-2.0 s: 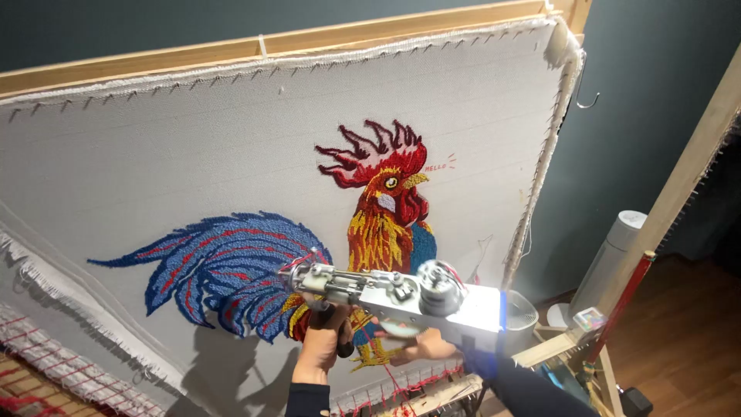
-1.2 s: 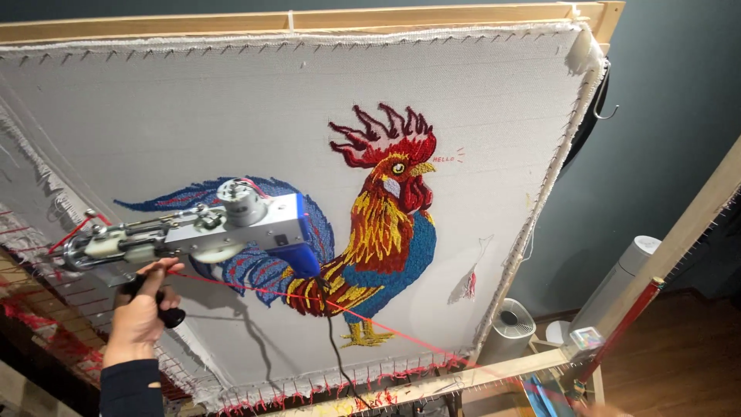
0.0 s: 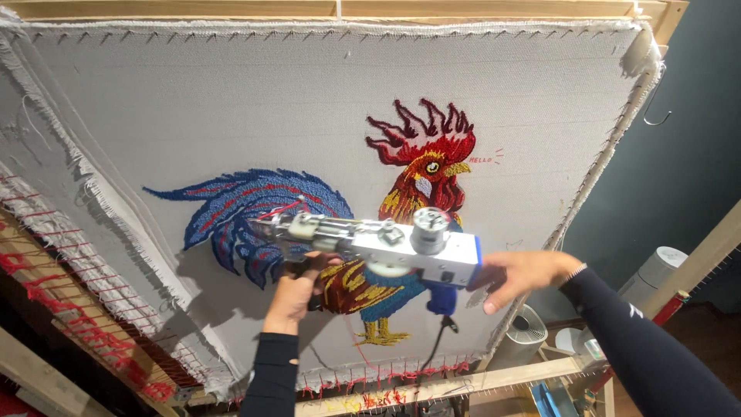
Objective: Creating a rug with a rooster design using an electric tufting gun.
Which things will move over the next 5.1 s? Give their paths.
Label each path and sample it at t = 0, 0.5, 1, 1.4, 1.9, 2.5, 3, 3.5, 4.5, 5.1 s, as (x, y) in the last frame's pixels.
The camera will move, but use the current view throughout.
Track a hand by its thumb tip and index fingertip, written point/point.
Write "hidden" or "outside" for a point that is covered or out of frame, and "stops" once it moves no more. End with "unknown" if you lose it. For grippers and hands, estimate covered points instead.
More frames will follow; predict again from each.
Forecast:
white and blue electric tufting gun: (388, 247) (482, 225) (541, 243) (547, 252) (542, 247) (540, 241) (519, 226) (464, 233) (476, 213) (468, 225)
red yarn strand: (361, 353) (412, 311) (413, 300) (432, 294) (425, 296) (419, 294) (416, 291) (397, 302) (442, 281) (460, 292)
left hand: (321, 257)/(330, 254) (393, 239)/(411, 227) (446, 226)/(454, 221) (450, 235)/(459, 234) (449, 244)/(452, 248) (448, 234)/(452, 238) (452, 217)/(448, 224) (436, 209)/(430, 217) (435, 194)/(433, 198) (428, 202)/(436, 203)
right hand: (486, 308)/(457, 278) (512, 279)/(500, 275) (560, 305)/(553, 291) (560, 314)/(549, 301) (558, 313)/(546, 299) (554, 307)/(542, 295) (535, 292)/(535, 282) (493, 297)/(503, 245) (489, 283)/(493, 261) (493, 282)/(494, 239)

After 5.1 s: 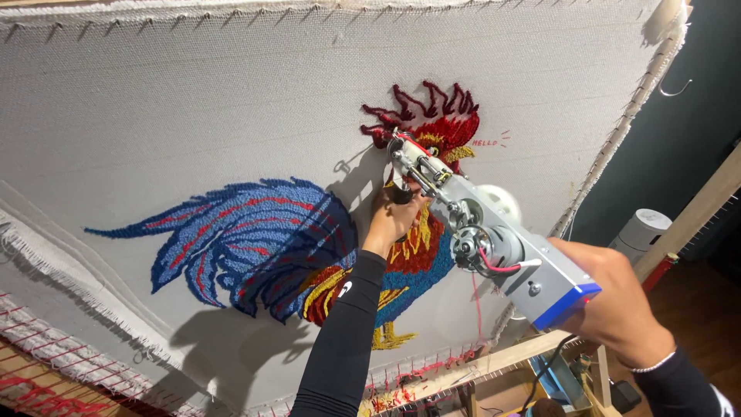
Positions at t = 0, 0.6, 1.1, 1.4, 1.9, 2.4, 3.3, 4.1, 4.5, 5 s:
white and blue electric tufting gun: (477, 226) (486, 209) (479, 208) (473, 216) (524, 216) (567, 228) (532, 224) (469, 225) (482, 209) (469, 216)
red yarn strand: (477, 303) (448, 290) (461, 282) (409, 297) (417, 300) (441, 305) (427, 300) (414, 329) (419, 294) (417, 298)
left hand: (419, 197)/(426, 197) (419, 187)/(424, 186) (417, 181)/(419, 188) (413, 184)/(419, 184) (437, 211)/(447, 199) (459, 215)/(467, 212) (449, 212)/(448, 215) (419, 196)/(415, 210) (418, 185)/(420, 189) (417, 186)/(415, 197)
right hand: (532, 304)/(527, 252) (524, 286)/(518, 264) (517, 291)/(515, 267) (513, 296)/(514, 270) (568, 292)/(568, 272) (595, 309)/(584, 275) (562, 307)/(556, 275) (513, 301)/(518, 267) (509, 293)/(507, 275) (524, 295)/(520, 251)

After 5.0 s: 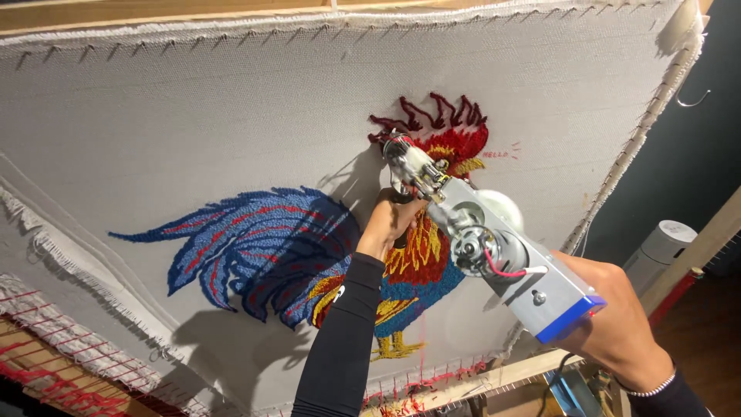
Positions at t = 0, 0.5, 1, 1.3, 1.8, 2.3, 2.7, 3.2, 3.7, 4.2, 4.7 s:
white and blue electric tufting gun: (477, 232) (550, 239) (601, 268) (602, 270) (593, 277) (595, 285) (594, 277) (592, 274) (589, 273) (585, 270) (531, 254)
red yarn strand: (421, 313) (439, 310) (453, 319) (479, 304) (469, 314) (475, 319) (468, 319) (463, 322) (460, 319) (460, 317) (443, 308)
left hand: (426, 198)/(424, 209) (457, 219)/(445, 230) (481, 235)/(475, 229) (407, 172)/(396, 154) (402, 173)/(399, 171) (445, 201)/(435, 200) (491, 253)/(492, 248) (489, 257)/(485, 261) (487, 255)/(480, 257) (484, 249)/(483, 251) (465, 222)/(467, 224)
right hand: (531, 317)/(528, 270) (588, 318)/(593, 280) (632, 360)/(603, 317) (619, 367)/(590, 319) (612, 371)/(589, 324) (622, 377)/(596, 330) (621, 375)/(591, 330) (620, 374)/(590, 329) (617, 371)/(585, 329) (610, 365)/(583, 327) (568, 339)/(573, 327)

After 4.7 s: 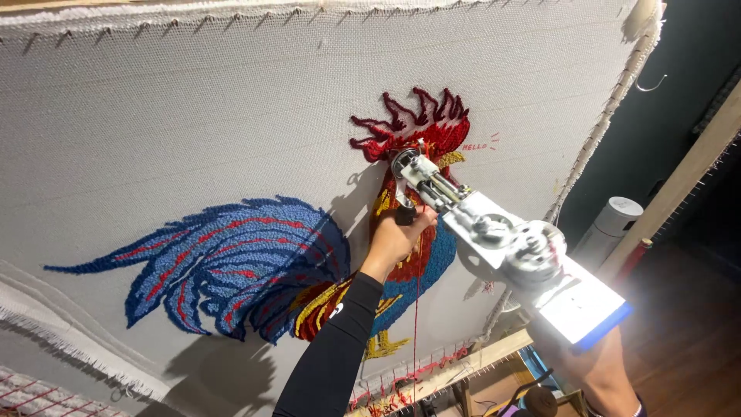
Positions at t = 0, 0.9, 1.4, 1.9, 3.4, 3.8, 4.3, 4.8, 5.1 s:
white and blue electric tufting gun: (498, 241) (497, 244) (487, 246) (497, 244) (601, 266) (608, 265) (595, 265) stops
red yarn strand: (417, 303) (432, 300) (441, 305) (433, 305) (488, 311) (487, 306) (484, 308) (485, 315) (489, 312)
left hand: (432, 214)/(434, 215) (432, 210)/(434, 210) (430, 209)/(431, 208) (434, 209)/(439, 213) (456, 222)/(448, 209) (414, 173)/(407, 167) (413, 168)/(403, 162) (409, 176)/(402, 176) (417, 169)/(404, 166)
right hand: (538, 321)/(542, 310) (526, 326)/(535, 304) (525, 331)/(538, 314) (542, 324)/(543, 292) (629, 374)/(602, 322) (633, 376)/(612, 318) (620, 376)/(593, 329) (629, 376)/(598, 333) (630, 369)/(594, 332)

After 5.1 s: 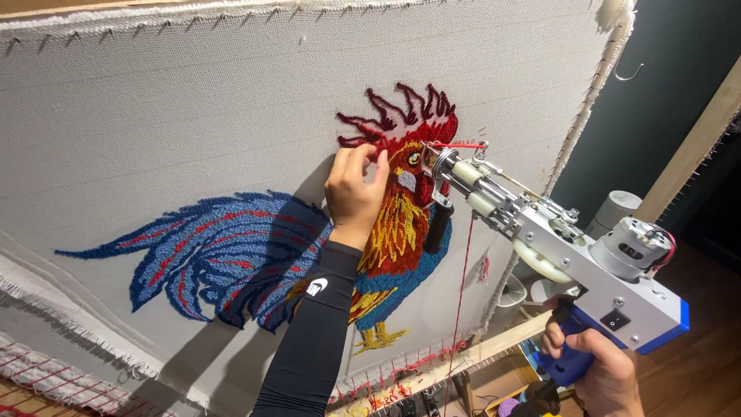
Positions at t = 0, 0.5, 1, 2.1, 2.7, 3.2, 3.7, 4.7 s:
white and blue electric tufting gun: (556, 243) (530, 243) (527, 235) (480, 226) (470, 224) (478, 223) (542, 248) (530, 242)
red yarn strand: (462, 290) (440, 296) (432, 299) (423, 289) (429, 286) (430, 290) (450, 297) (439, 303)
left hand: (387, 157)/(375, 155) (443, 223)/(442, 208) (442, 222)/(440, 223) (420, 203)/(423, 213) (416, 194)/(418, 207) (417, 197)/(415, 204) (445, 221)/(448, 223) (440, 221)/(440, 221)
right hand: (585, 334)/(557, 304) (563, 334)/(539, 299) (560, 328)/(543, 291) (493, 317)/(502, 304) (487, 300)/(482, 281) (505, 320)/(509, 299) (561, 341)/(540, 311) (556, 330)/(546, 315)

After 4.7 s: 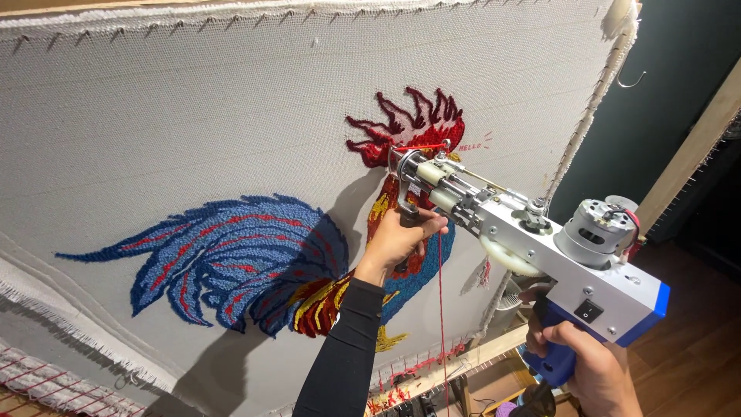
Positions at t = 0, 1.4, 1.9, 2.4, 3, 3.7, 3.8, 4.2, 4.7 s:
white and blue electric tufting gun: (530, 241) (481, 224) (476, 228) (481, 228) (551, 244) (527, 241) (520, 239) (488, 231) (472, 224)
red yarn strand: (441, 301) (442, 288) (451, 286) (398, 304) (437, 303) (432, 303) (435, 302) (432, 296) (419, 296)
left hand: (442, 220)/(441, 220) (412, 203)/(412, 202) (412, 204)/(408, 201) (419, 207)/(417, 204) (450, 218)/(455, 221) (440, 221)/(440, 219) (438, 220)/(436, 219) (415, 203)/(415, 205) (410, 202)/(413, 215)
right hand: (556, 327)/(546, 312) (483, 312)/(469, 292) (479, 318)/(465, 296) (500, 317)/(494, 303) (579, 348)/(546, 306) (555, 334)/(535, 301) (548, 334)/(527, 308) (500, 320)/(491, 305) (498, 304)/(495, 282)

